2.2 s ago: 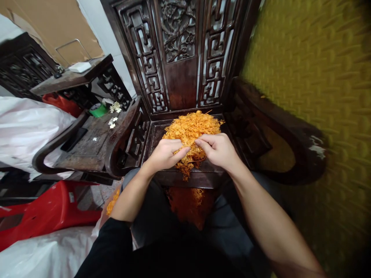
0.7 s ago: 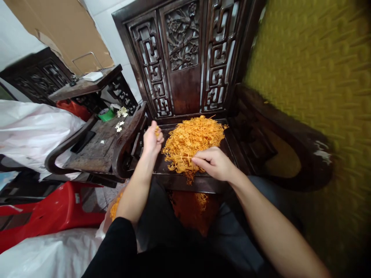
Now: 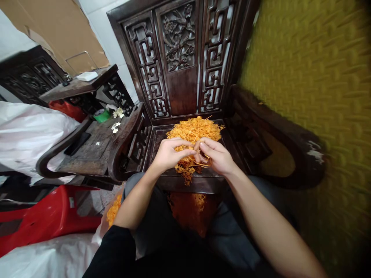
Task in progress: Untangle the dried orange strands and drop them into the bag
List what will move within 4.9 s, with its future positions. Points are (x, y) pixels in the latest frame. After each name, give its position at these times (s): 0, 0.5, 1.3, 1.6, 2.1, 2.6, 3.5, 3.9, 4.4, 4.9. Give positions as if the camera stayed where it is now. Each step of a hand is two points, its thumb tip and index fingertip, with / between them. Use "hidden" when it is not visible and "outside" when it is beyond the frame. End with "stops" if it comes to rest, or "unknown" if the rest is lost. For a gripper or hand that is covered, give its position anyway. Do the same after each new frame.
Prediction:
looped orange strand: (199, 154) (218, 139) (233, 117) (199, 139) (188, 151) (192, 149) (219, 137) (200, 147) (199, 150) (198, 154)
handful of orange sprigs: (180, 148) (148, 138) (165, 145) (173, 148) (170, 144) (179, 150) (190, 163) (178, 151) (172, 146) (167, 143)
left hand: (196, 151)/(194, 147) (147, 125)/(147, 131) (178, 142)/(178, 142) (188, 149)/(188, 145) (181, 143)/(179, 143) (193, 152)/(187, 151) (193, 165)/(201, 155) (191, 151)/(188, 143) (195, 158)/(184, 171) (175, 140)/(176, 132)
right hand: (200, 144)/(196, 151) (231, 134)/(226, 144) (228, 132)/(237, 137) (204, 142)/(216, 146) (189, 149)/(185, 149) (188, 150)/(187, 150) (212, 133)/(219, 135) (195, 147)/(202, 152) (202, 144)/(205, 149) (193, 154)/(190, 154)

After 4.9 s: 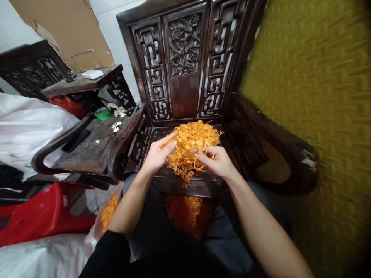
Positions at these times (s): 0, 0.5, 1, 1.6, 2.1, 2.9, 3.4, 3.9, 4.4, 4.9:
looped orange strand: (198, 157) (189, 166) (185, 170) (196, 177) (196, 231) hidden hidden hidden hidden hidden
handful of orange sprigs: (169, 144) (184, 158) (168, 141) (160, 146) (155, 151) (163, 153) (178, 155) (182, 152) (174, 152) (171, 151)
short orange stem: hidden hidden hidden hidden hidden hidden (188, 173) (185, 177) (211, 180) (204, 192)
left hand: (177, 142)/(177, 133) (198, 160)/(195, 159) (176, 138)/(175, 143) (157, 131)/(159, 142) (163, 144)/(163, 155) (174, 150)/(176, 156) (188, 153)/(188, 158) (192, 151)/(189, 161) (171, 130)/(172, 141) (172, 134)/(171, 145)
right hand: (194, 156)/(191, 156) (183, 173)/(185, 176) (176, 165)/(181, 174) (188, 170)/(187, 179) (197, 231)/(200, 234) (202, 238)/(201, 221) (185, 176)/(188, 172) (184, 165)/(187, 176) (214, 172)/(213, 187) (209, 196)/(201, 183)

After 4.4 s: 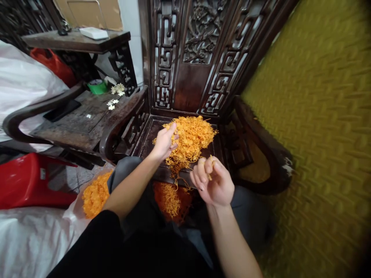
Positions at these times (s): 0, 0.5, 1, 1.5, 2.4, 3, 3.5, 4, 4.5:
tangled pile of orange strands: (191, 138) (191, 138) (191, 138) (191, 138) (191, 138) (191, 138) (179, 134) (186, 130) (192, 142)
handful of orange sprigs: (174, 138) (172, 136) (80, 173) (98, 185) hidden hidden hidden hidden hidden
short orange stem: (210, 168) (199, 178) hidden hidden hidden hidden hidden hidden hidden
bare branched orange stem: hidden hidden hidden (179, 165) (210, 187) hidden hidden hidden hidden
long branched orange strand: hidden hidden hidden hidden hidden hidden (183, 118) (171, 108) (172, 98)
left hand: (176, 115)/(174, 127) (176, 119)/(174, 130) (124, 161)/(126, 169) (110, 181)/(104, 188) (173, 138)/(183, 131) (178, 129)/(184, 121) (183, 119)/(182, 106) (150, 99)/(144, 94) (134, 87)/(124, 86)
right hand: (215, 160)/(210, 174) (203, 182)/(198, 170) (189, 171)/(191, 166) (179, 163)/(185, 161) (211, 183)/(205, 175) (184, 186)/(181, 177) (187, 132)/(188, 123) (212, 111)/(208, 102) (221, 97)/(220, 89)

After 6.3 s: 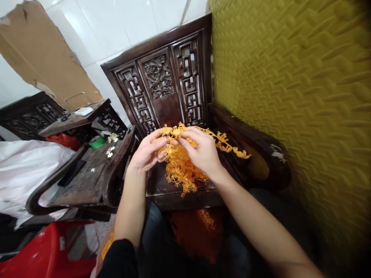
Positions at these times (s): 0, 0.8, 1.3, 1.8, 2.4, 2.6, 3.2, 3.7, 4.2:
long branched orange strand: (200, 134) (213, 135) (237, 146) (224, 146) (199, 149) (196, 151) (175, 173) (175, 149) (177, 148)
small handful of orange sprigs: hidden hidden (140, 135) (156, 150) (165, 158) (162, 157) (152, 155) hidden hidden
left hand: (167, 139)/(171, 132) (170, 144)/(173, 138) (146, 139)/(146, 140) (159, 153)/(157, 144) (173, 154)/(174, 151) (174, 157)/(175, 159) (149, 140)/(153, 149) (190, 167)/(173, 148) (177, 157)/(179, 154)
right hand: (180, 139)/(176, 139) (182, 140)/(178, 140) (197, 137)/(192, 140) (189, 143)/(188, 148) (173, 163)/(171, 165) (174, 168)/(172, 173) (176, 168)/(175, 170) (174, 149)/(177, 147) (175, 152)/(178, 147)

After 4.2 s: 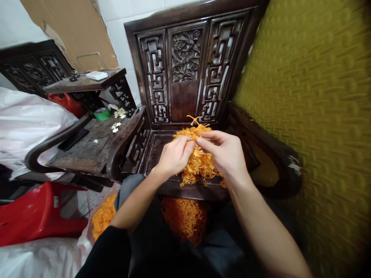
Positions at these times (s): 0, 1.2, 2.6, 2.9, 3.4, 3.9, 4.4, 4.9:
long branched orange strand: (197, 136) (233, 145) (251, 148) (258, 148) (231, 131) (238, 169) (223, 176) (207, 197)
small handful of orange sprigs: hidden (172, 145) (167, 143) (170, 160) hidden hidden hidden hidden
left hand: (195, 145)/(195, 142) (169, 132)/(173, 143) (170, 134)/(175, 132) (179, 142)/(183, 147) (142, 133)/(151, 139) (202, 175)/(202, 139) (197, 190)/(179, 198) (199, 158)/(197, 172)
right hand: (195, 139)/(197, 135) (231, 127)/(238, 125) (274, 121)/(292, 117) (255, 135)/(266, 125) (227, 115)/(236, 114) (240, 143)/(243, 137) (235, 167)/(244, 168) (216, 189)/(212, 184)

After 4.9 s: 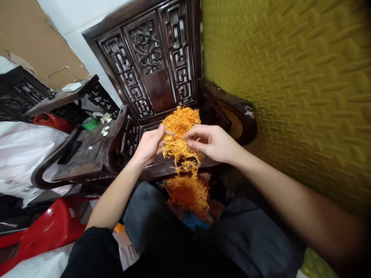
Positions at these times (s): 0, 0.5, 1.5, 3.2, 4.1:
long branched orange strand: (181, 152) (183, 156) (193, 161) (197, 173) (191, 142)
small handful of orange sprigs: hidden (174, 140) (173, 137) (136, 143) (166, 139)
left hand: (166, 124)/(173, 139) (188, 143)/(183, 143) (186, 142)/(177, 132) (130, 125)/(136, 138) (164, 126)/(169, 140)
right hand: (187, 144)/(183, 142) (179, 138)/(178, 132) (175, 136)/(181, 133) (173, 149)/(185, 150) (168, 132)/(171, 136)

